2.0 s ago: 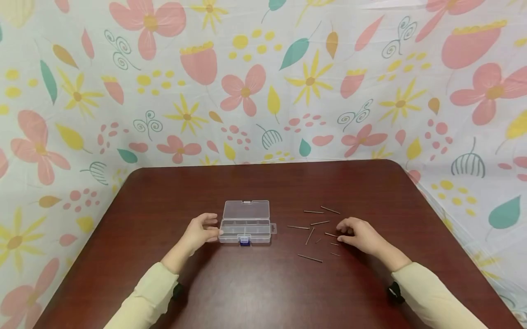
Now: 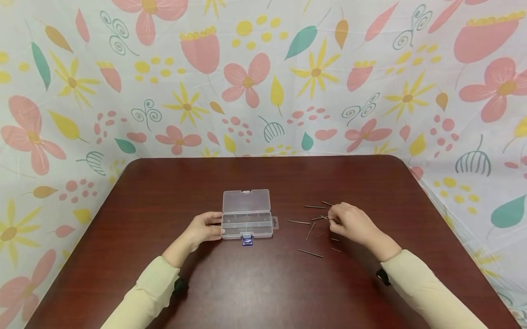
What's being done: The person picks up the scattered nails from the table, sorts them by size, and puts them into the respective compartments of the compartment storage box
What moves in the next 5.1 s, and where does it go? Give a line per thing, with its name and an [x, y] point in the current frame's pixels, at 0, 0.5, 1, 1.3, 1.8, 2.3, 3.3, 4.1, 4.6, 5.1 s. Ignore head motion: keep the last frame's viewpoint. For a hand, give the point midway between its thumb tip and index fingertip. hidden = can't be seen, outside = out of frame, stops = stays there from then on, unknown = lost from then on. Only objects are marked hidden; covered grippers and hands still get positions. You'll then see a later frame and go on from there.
long metal nail: [326, 218] [313, 213] [300, 211] [288, 212] [265, 214] [253, 214] [254, 216] hidden hidden hidden
right hand: [343, 221] [329, 216] [314, 213] [301, 213] [280, 215] [268, 215] [268, 216] [306, 214] [326, 216] [336, 218]

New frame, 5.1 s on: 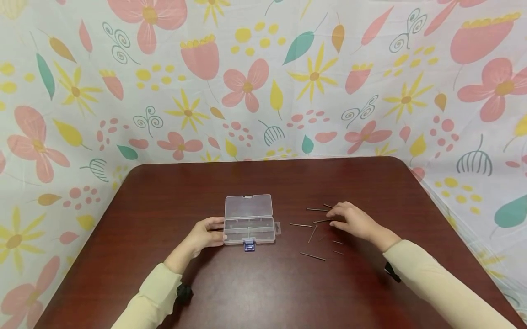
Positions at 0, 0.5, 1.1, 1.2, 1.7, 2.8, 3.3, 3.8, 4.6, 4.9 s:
long metal nail: [323, 221] [323, 221] [321, 222] [321, 223] [322, 222] [317, 215] [304, 216] [285, 216] [265, 219] [263, 220]
right hand: [337, 221] [335, 221] [336, 222] [336, 222] [337, 221] [335, 216] [321, 217] [301, 217] [282, 220] [279, 219]

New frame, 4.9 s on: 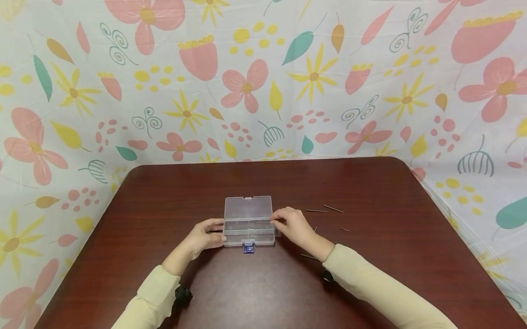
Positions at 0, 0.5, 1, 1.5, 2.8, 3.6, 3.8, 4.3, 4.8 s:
long metal nail: [310, 257] [310, 257] [310, 257] [310, 257] [310, 257] [313, 259] [312, 259] [313, 249] [308, 246]
right hand: [279, 221] [272, 223] [274, 222] [288, 225] [328, 259] [333, 261] [333, 262] [334, 256] [328, 249]

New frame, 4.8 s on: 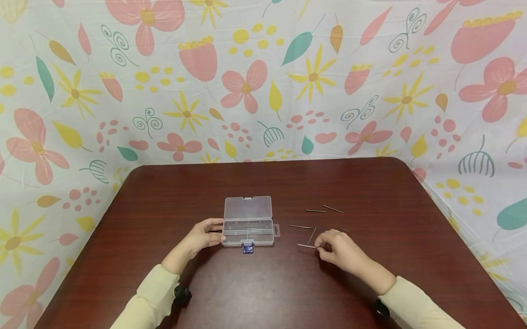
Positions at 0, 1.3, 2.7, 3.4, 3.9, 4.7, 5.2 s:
long metal nail: [307, 246] [282, 225] [261, 222] [259, 227] stops
right hand: [327, 249] [299, 226] [278, 221] [274, 224] [282, 223] [312, 225] [324, 231]

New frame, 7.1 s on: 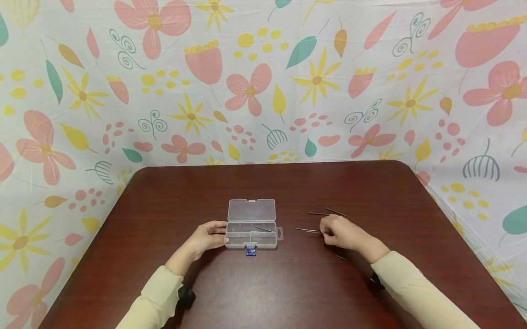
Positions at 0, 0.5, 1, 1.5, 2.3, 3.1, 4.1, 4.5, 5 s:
long metal nail: [314, 231] [306, 228] [297, 225] [286, 218] [269, 219] [263, 226] [266, 229] stops
right hand: [335, 236] [326, 233] [317, 228] [304, 222] [287, 222] [279, 227] [295, 221] [315, 226] [328, 237]

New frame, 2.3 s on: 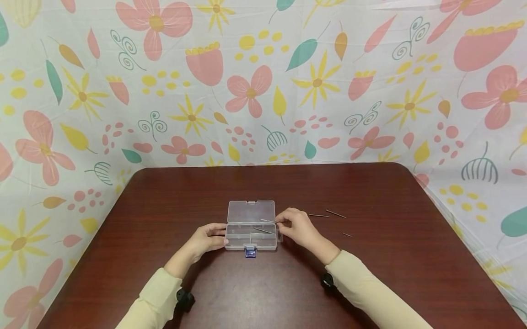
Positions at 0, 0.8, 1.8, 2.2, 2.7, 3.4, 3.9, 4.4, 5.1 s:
long metal nail: [269, 220] [263, 228] [266, 230] stops
right hand: [287, 224] [279, 229] [295, 223] [315, 228] [328, 239] [334, 246] [335, 247] [337, 243] [328, 238]

